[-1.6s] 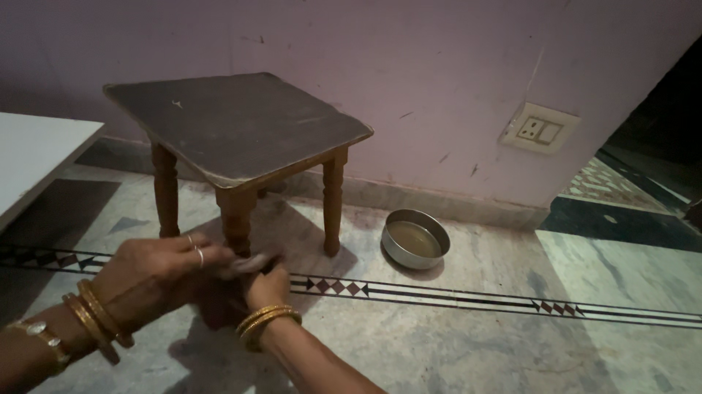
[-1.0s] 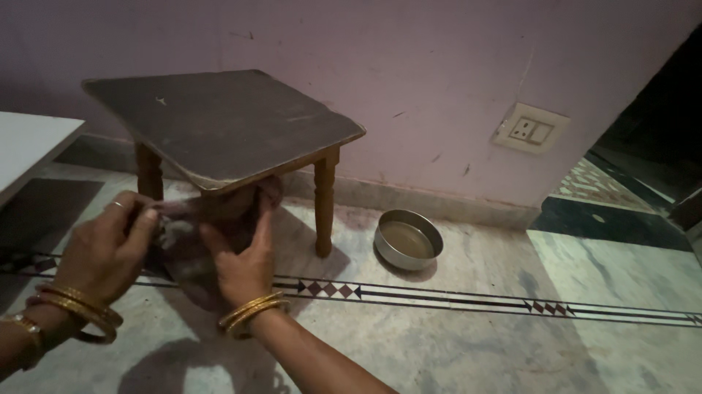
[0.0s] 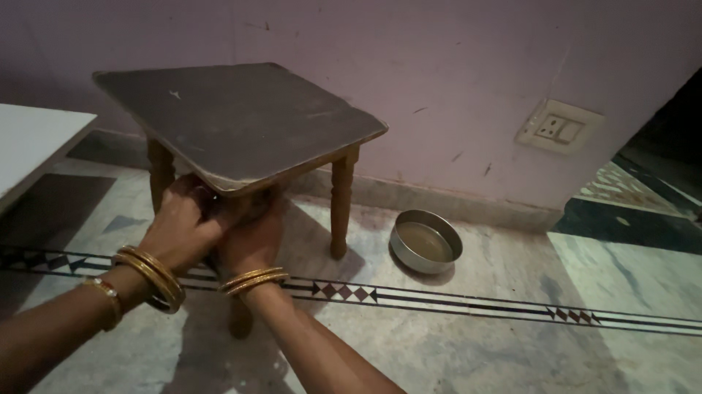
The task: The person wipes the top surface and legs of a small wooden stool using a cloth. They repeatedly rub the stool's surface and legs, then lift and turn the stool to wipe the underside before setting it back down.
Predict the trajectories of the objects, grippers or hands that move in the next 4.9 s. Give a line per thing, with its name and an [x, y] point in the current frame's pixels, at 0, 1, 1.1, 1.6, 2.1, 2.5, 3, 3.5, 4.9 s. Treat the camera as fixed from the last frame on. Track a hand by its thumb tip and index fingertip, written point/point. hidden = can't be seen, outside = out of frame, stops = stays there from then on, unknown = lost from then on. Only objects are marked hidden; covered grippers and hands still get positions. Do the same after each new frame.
small wooden stool: [244, 149] [238, 142] [237, 144] [241, 145] [241, 141] [237, 139] [233, 133] [239, 142] [239, 141]
pinkish-purple cloth: [225, 208] [224, 259] [221, 262] [223, 269] [227, 266] [228, 272] [228, 284] [228, 263] [230, 310]
left hand: [250, 205]/[233, 184] [254, 224]/[224, 212] [255, 224]/[223, 212] [258, 219]/[234, 220] [258, 217]/[237, 226] [256, 221]/[238, 230] [257, 233]/[241, 241] [262, 219]/[239, 220] [254, 223]/[248, 229]
right hand: [223, 191]/[247, 188] [210, 249]/[235, 224] [207, 246]/[233, 222] [215, 240]/[228, 225] [212, 243]/[226, 224] [213, 245]/[231, 226] [209, 266]/[217, 247] [211, 235]/[230, 216] [212, 295]/[245, 277]

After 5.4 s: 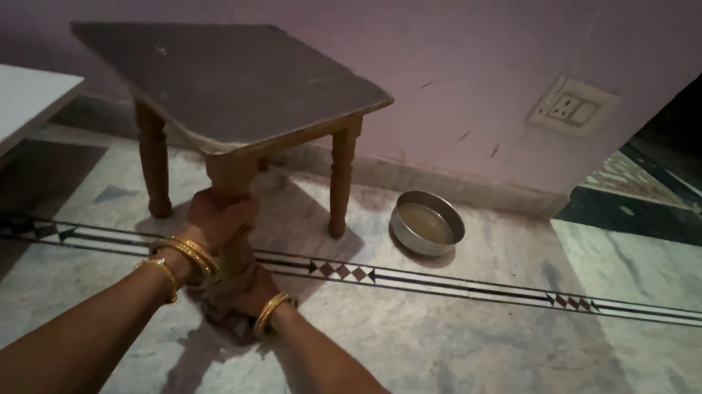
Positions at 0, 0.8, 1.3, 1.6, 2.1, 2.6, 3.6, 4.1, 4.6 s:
pinkish-purple cloth: [225, 301] [226, 256] [212, 295] [228, 253] [220, 272] [215, 252] [230, 263] [184, 251] [91, 219]
left hand: [253, 206]/[246, 216] [257, 209]/[244, 206] [256, 205]/[255, 210] [257, 210]/[242, 213] [258, 205]/[242, 197] [256, 205]/[245, 191] [188, 283]/[185, 241] [150, 274]/[160, 239] [28, 218]/[15, 178]
right hand: [211, 301]/[226, 273] [212, 228]/[223, 221] [204, 284]/[226, 248] [211, 243]/[234, 229] [205, 252]/[240, 231] [204, 232]/[232, 209] [192, 287]/[215, 281] [122, 286]/[162, 255] [80, 281]/[124, 256]

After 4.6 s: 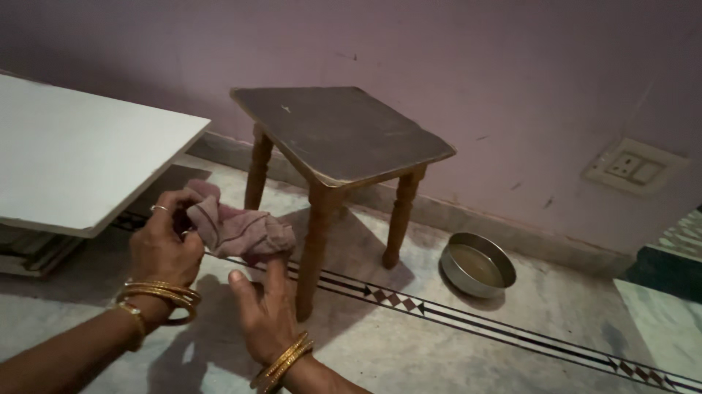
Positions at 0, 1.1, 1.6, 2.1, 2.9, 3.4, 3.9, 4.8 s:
small wooden stool: [335, 159] [346, 162] [368, 170] [370, 174] [349, 185] [364, 182] [369, 172] [368, 183]
pinkish-purple cloth: [236, 228] [228, 239] [235, 234] [216, 239] [259, 197] [250, 205] [274, 192] [262, 200]
left hand: [197, 223]/[194, 195] [215, 229]/[223, 229] [222, 228]/[226, 223] [202, 240]/[207, 226] [279, 201]/[266, 191] [292, 237]/[279, 225] [322, 232]/[302, 181] [297, 215]/[284, 202]
right hand: [234, 271]/[251, 257] [320, 237]/[353, 235] [287, 211]/[319, 210] [279, 178]/[291, 178] [284, 204]/[299, 238] [276, 189]/[287, 174] [271, 200]/[285, 148] [286, 196]/[286, 151]

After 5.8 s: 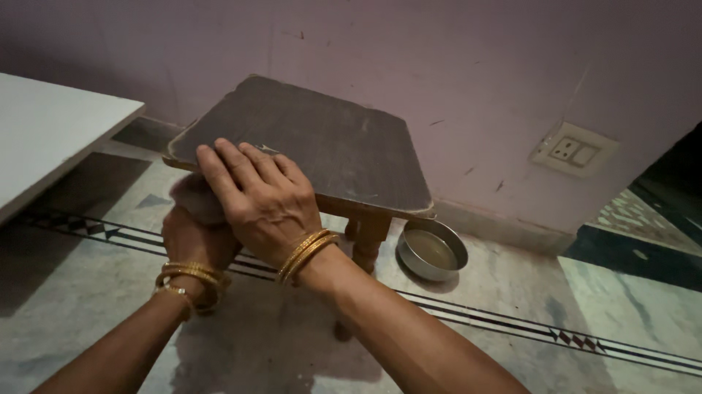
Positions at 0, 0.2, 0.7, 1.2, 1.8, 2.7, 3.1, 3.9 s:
small wooden stool: [309, 177] [308, 177] [299, 168] [300, 179] [295, 173] [304, 182] [322, 176] [374, 149]
pinkish-purple cloth: [197, 199] [201, 202] [179, 216] [198, 225] [200, 278] [205, 292] [215, 281] [218, 190]
left hand: [248, 205]/[224, 206] [253, 229]/[225, 206] [225, 252]/[209, 231] [238, 235]/[224, 221] [230, 282]/[205, 265] [234, 294]/[224, 286] [244, 282]/[228, 260] [235, 214]/[195, 193]
right hand: [222, 178]/[205, 145] [223, 183]/[204, 150] [215, 230]/[198, 216] [213, 209]/[236, 199] [187, 206]/[208, 204] [182, 199]/[202, 204] [203, 191]/[216, 195] [280, 68]/[288, 80]

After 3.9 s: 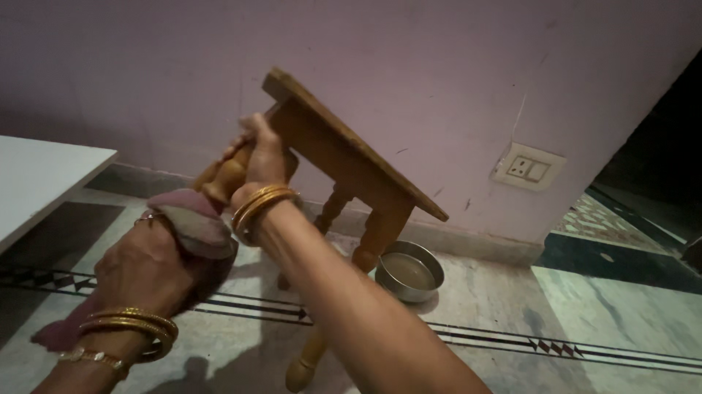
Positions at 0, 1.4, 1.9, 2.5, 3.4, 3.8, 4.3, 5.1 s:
small wooden stool: [329, 181] [367, 178] [360, 169] [321, 174] [321, 166] [271, 179] [297, 167] [327, 177]
pinkish-purple cloth: [189, 230] [182, 299] [257, 212] [173, 286] [274, 197] [227, 206] [252, 194] [280, 181]
left hand: [206, 250]/[167, 234] [221, 248]/[188, 250] [273, 206]/[249, 179] [202, 277]/[177, 276] [258, 109]/[267, 145] [189, 160]/[205, 147] [239, 143]/[238, 141] [282, 135]/[286, 137]
right hand: [240, 120]/[248, 129] [310, 108]/[312, 123] [296, 106]/[297, 121] [239, 112]/[233, 125] [295, 152]/[290, 163] [286, 194]/[273, 197] [314, 166]/[308, 183] [317, 142]/[310, 129]

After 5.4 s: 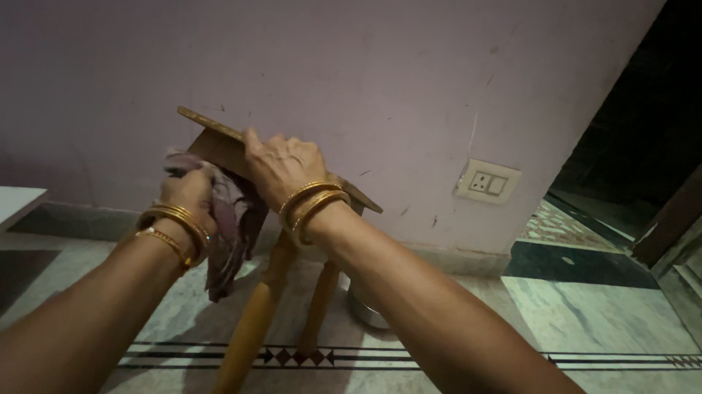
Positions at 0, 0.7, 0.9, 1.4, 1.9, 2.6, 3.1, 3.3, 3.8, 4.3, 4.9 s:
small wooden stool: [269, 202] [243, 214] [243, 210] [245, 215] [238, 216] [236, 207] [231, 209] [234, 206] [231, 212] stops
pinkish-purple cloth: [227, 219] [198, 193] [168, 197] [179, 214] [151, 231] [132, 223] [116, 218] [83, 251] [21, 295] outside [148, 177]
left hand: [207, 168]/[211, 174] [204, 207]/[181, 161] [146, 150]/[122, 146] [202, 145]/[164, 155] [284, 236]/[301, 226] [292, 254]/[293, 233] [290, 241]/[295, 230] [293, 243]/[297, 233] [295, 236]/[299, 227] [296, 237]/[299, 225] [290, 243]/[293, 232]
right hand: [273, 166]/[264, 141] [271, 172]/[279, 179] [265, 175]/[278, 179] [254, 178]/[276, 179] [249, 178]/[268, 179] [255, 167]/[270, 177] [252, 170]/[265, 175] [245, 168]/[265, 174] [237, 169]/[260, 173] [238, 172]/[258, 176] [233, 168]/[257, 174]

